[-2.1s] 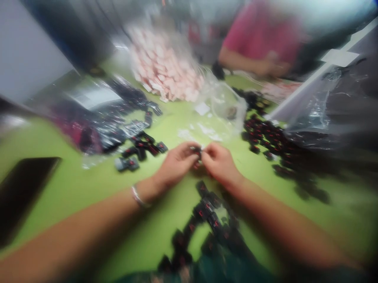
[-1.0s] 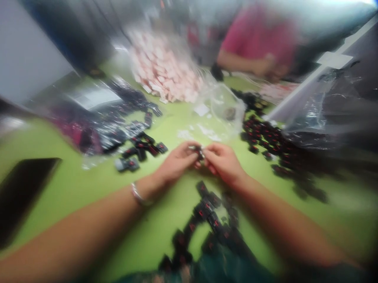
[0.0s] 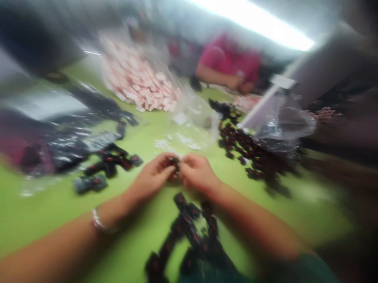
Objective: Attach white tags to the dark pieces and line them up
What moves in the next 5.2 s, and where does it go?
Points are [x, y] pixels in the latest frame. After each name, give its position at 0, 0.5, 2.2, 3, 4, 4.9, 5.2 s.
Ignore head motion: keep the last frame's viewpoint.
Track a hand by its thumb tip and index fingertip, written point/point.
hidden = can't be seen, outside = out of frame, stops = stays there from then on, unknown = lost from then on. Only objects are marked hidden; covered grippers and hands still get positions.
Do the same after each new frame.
small black piece with red mark: [175, 164] [177, 166] [174, 195] [175, 190] stops
small black piece with red mark: hidden hidden hidden [170, 159] [176, 164] [173, 159] [166, 154]
right hand: [181, 167]/[182, 169] [181, 168]/[184, 170] [178, 187]/[186, 193] [184, 166]/[184, 169] [180, 163]/[179, 166] [178, 157]/[185, 161] [190, 163]/[188, 166]

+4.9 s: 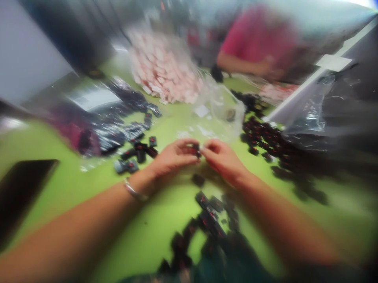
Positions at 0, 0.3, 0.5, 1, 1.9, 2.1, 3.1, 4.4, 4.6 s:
small black piece with red mark: [196, 149] [189, 144] [190, 146] [190, 145] [198, 153] stops
left hand: [199, 160]/[199, 144] [196, 154]/[192, 140] [197, 155]/[193, 141] [197, 155]/[194, 141] [199, 162]/[202, 148] [199, 164]/[202, 149] [202, 163]/[200, 153] [202, 160]/[199, 151] [203, 164]/[200, 154]
right hand: [202, 148]/[207, 153] [211, 156]/[208, 159] [207, 158]/[204, 161] [203, 159]/[205, 162] [203, 153]/[203, 155] [201, 154]/[205, 155] [201, 159]/[206, 162] [201, 153]/[206, 159] [202, 158]/[207, 161]

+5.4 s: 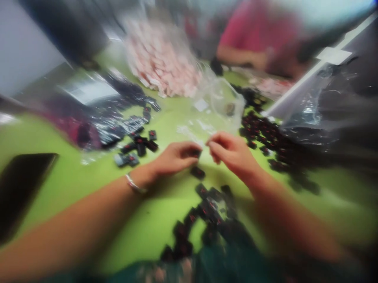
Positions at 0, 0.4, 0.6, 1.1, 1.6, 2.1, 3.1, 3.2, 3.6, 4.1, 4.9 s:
bunch of black pieces with red marks: [203, 220] [197, 210] [204, 204] [208, 215] [286, 172] [277, 154] hidden hidden hidden hidden hidden
small cluster of black pieces: [136, 148] [136, 148] [136, 148] [136, 148] [136, 148] [136, 144] [135, 136] [135, 137] [136, 156] stops
small black piece with red mark: hidden hidden hidden hidden hidden hidden hidden hidden [173, 159] [188, 165] [186, 152]
left hand: [199, 161]/[204, 152] [201, 185]/[214, 176] [201, 196]/[220, 182] [190, 242]/[216, 213] [272, 174]/[282, 161] [242, 182]/[254, 181] [159, 135]/[159, 133] [159, 135]/[160, 135] [158, 142]/[167, 139] [188, 171]/[184, 171] [192, 155]/[189, 143]
right hand: [210, 145]/[209, 150] [208, 270]/[193, 237] [221, 277]/[207, 232] [227, 253]/[218, 220] [286, 187]/[286, 173] [268, 170]/[261, 163] [222, 160]/[217, 158] [223, 160]/[218, 158] [222, 157]/[217, 156] [230, 145]/[226, 150] [210, 147]/[208, 150]

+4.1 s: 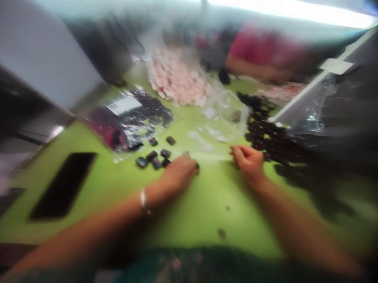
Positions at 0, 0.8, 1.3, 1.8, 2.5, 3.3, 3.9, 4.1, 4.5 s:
small black piece with red mark: [196, 166] [195, 154] [199, 155] [200, 156] [201, 157] [194, 152] [201, 156] stops
left hand: [196, 171]/[193, 171] [200, 156]/[197, 146] [201, 156]/[201, 149] [202, 157]/[202, 150] [202, 158]/[203, 151] [196, 154]/[195, 147] [202, 157]/[203, 150] stops
right hand: [235, 148]/[231, 152] [216, 150]/[214, 153] [211, 154]/[212, 158] [207, 155]/[207, 158] [205, 157]/[205, 160] [223, 143]/[223, 147] [211, 155]/[210, 156] stops

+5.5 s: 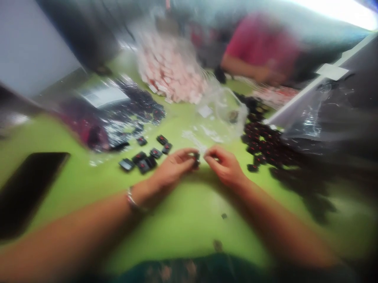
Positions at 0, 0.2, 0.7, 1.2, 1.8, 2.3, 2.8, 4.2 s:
small black piece with red mark: [196, 159] [197, 159] [199, 162] [199, 160] [198, 164] [200, 163] [199, 159] [202, 201]
left hand: [198, 160]/[198, 152] [198, 162]/[199, 152] [199, 166]/[201, 158] [199, 163]/[200, 152] [201, 166]/[200, 157] [200, 167]/[202, 159] [199, 164]/[200, 154] [174, 151]/[175, 151]
right hand: [206, 157]/[206, 160] [203, 159]/[202, 162] [199, 164]/[205, 161] [200, 160]/[204, 164] [202, 165]/[206, 168] [201, 164]/[206, 167] [201, 160]/[205, 165] [217, 155]/[213, 157]

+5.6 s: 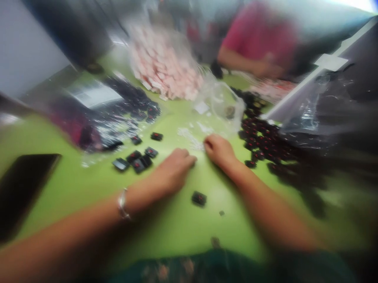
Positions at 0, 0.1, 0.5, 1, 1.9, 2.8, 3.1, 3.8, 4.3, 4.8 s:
small black piece with red mark: [193, 163] [193, 164] [192, 156] [193, 157] [190, 156] [188, 153] [188, 153] [190, 154] [193, 156] [193, 158]
left hand: [186, 166]/[195, 165] [186, 167]/[197, 166] [194, 157]/[196, 149] [194, 159]/[196, 152] [191, 154]/[191, 150] [191, 151]/[189, 146] [191, 153]/[191, 147] [192, 156]/[192, 148] [194, 159]/[196, 152] [194, 160]/[196, 153]
right hand: [207, 144]/[204, 147] [207, 145]/[204, 147] [209, 150]/[207, 153] [202, 157]/[200, 161] [206, 161]/[196, 151] [206, 151]/[208, 154] [210, 154]/[211, 157] [212, 153]/[211, 157] [199, 156]/[198, 159] [198, 159]/[197, 161]

